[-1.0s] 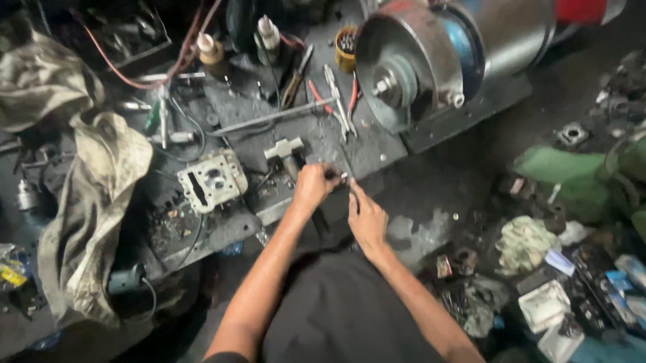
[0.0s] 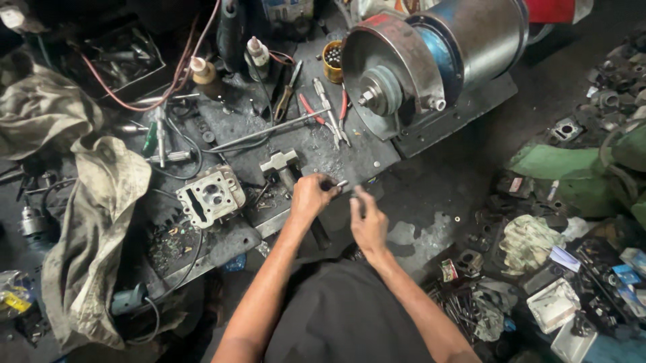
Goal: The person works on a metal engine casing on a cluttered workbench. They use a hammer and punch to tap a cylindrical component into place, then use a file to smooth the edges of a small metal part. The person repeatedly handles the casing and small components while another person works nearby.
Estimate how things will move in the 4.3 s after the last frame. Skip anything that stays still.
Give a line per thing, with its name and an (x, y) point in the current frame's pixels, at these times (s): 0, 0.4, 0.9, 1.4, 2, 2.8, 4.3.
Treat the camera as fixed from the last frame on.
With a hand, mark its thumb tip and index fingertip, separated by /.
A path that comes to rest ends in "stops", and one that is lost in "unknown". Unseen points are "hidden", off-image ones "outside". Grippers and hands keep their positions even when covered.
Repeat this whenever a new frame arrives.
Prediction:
thin hand file: (360, 192) (368, 180) (344, 178) (370, 169) (366, 183) (345, 176) (349, 176)

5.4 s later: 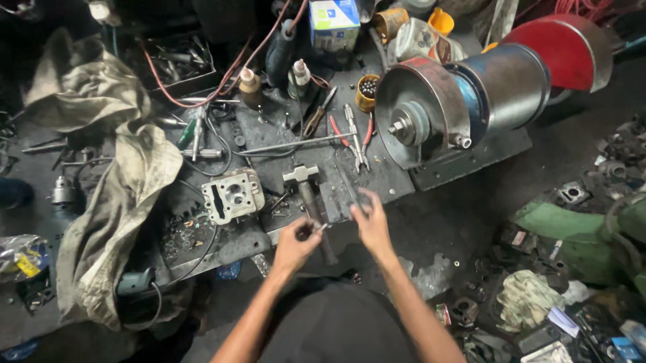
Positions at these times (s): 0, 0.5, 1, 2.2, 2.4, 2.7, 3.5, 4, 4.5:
small cylindrical metal part: (320, 228) (300, 242) (342, 262) (219, 215) (213, 209) (207, 220) (221, 214) (220, 217) (217, 210)
left hand: (321, 232)/(317, 229) (303, 254)/(301, 240) (344, 273)/(344, 260) (210, 217)/(214, 213) (213, 209)/(217, 207) (206, 221)/(206, 216) (218, 216)/(221, 213) (214, 218)/(217, 215) (213, 211)/(214, 208)
right hand: (351, 203)/(360, 185) (314, 236)/(309, 229) (351, 259)/(350, 266) (269, 189)/(271, 184) (268, 186)/(268, 185) (279, 201)/(279, 180) (267, 227)/(271, 196) (263, 228)/(265, 197) (261, 226)/(264, 196)

